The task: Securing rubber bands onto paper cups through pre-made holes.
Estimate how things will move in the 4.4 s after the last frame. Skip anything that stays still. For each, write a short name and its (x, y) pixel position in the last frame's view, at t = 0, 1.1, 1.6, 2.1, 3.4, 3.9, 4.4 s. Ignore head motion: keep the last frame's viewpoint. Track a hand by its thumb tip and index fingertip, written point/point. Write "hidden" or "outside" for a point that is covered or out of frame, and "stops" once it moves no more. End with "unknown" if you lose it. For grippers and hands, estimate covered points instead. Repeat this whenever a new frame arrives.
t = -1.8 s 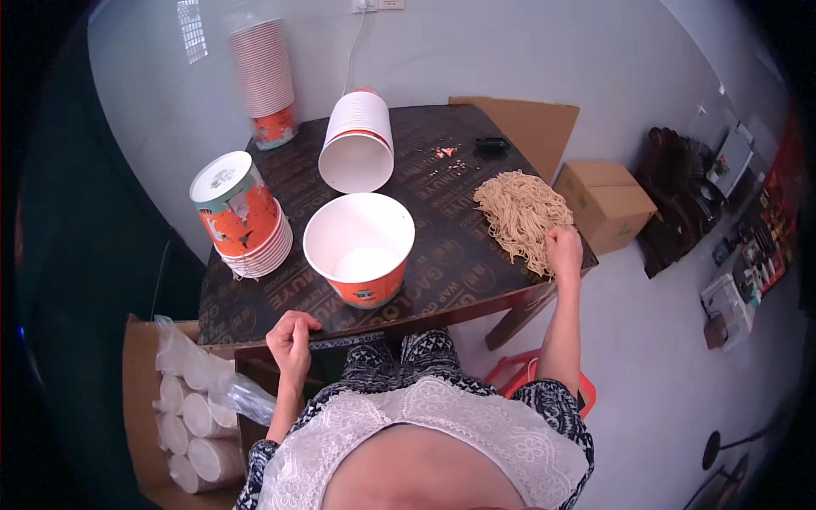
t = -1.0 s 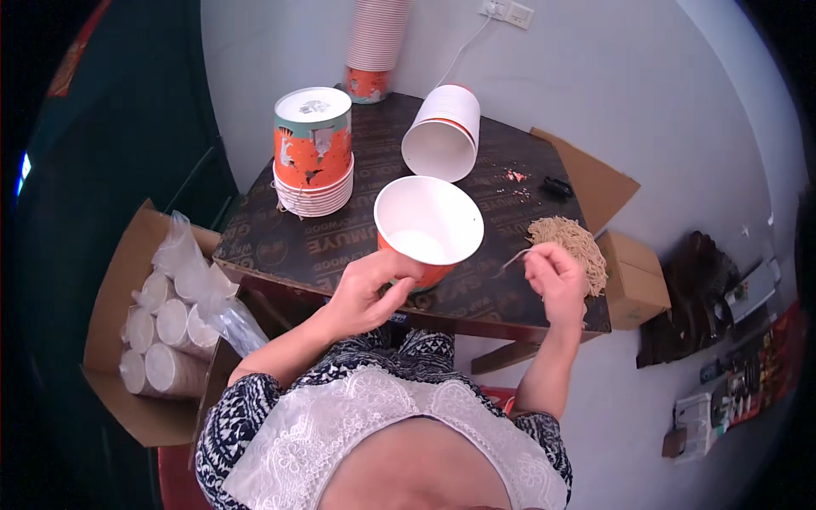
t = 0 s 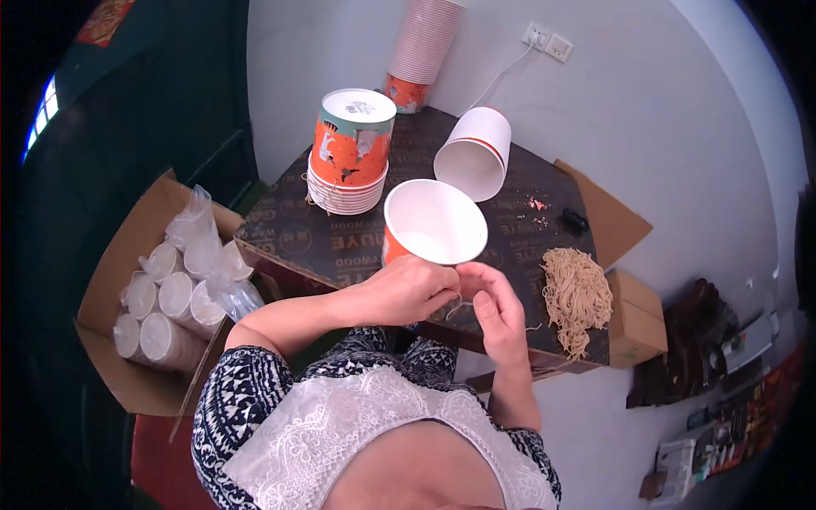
orange paper cup with white interior: (433, 229) (418, 232) (451, 231) (460, 235) (453, 238) stops
tan elastic string: (460, 303) (500, 306) (502, 298) (499, 305) (495, 304) (496, 306) (506, 291)
left hand: (450, 295)/(450, 294) (370, 199)/(390, 189) (449, 259)/(453, 251) (460, 245)/(469, 235) (470, 258)/(461, 256) (485, 258)/(477, 260) (483, 267)/(485, 266)
right hand: (476, 293)/(465, 269) (501, 287)/(498, 291) (503, 278)/(506, 283) (479, 277)/(483, 284) (474, 272)/(477, 274) (474, 273)/(472, 275) (507, 266)/(502, 266)

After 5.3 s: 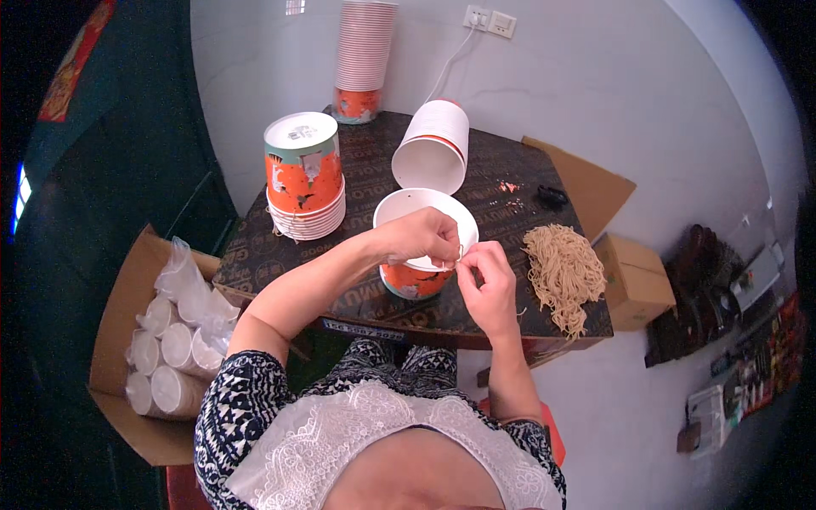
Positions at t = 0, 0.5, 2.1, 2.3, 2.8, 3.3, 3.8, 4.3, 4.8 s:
left hand: (450, 261)/(449, 259) (453, 264)/(452, 257) (446, 234)/(441, 235) (447, 247)/(449, 242) (440, 253)/(444, 248) (447, 257)/(448, 252) (446, 249)/(443, 248) (446, 259)/(451, 255) (453, 264)/(451, 257)
right hand: (463, 265)/(466, 265) (470, 257)/(466, 246) (461, 280)/(462, 274) (465, 271)/(468, 267) (467, 276)/(470, 275) (455, 270)/(462, 267) (466, 260)/(471, 260) (463, 264)/(462, 265) (460, 266)/(457, 266)

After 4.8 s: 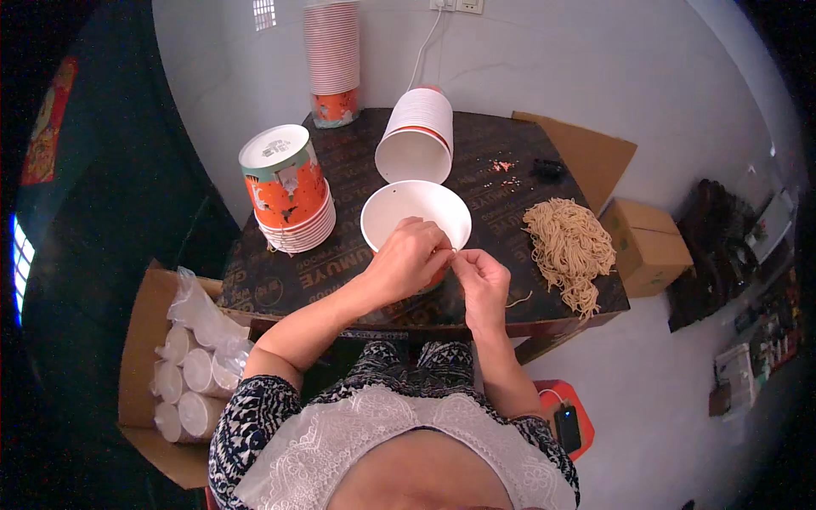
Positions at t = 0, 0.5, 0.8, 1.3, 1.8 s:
right hand: (454, 258)/(451, 257) (456, 259)/(449, 258) (455, 257)/(449, 257) (456, 255)/(449, 261) (471, 271)/(467, 269)

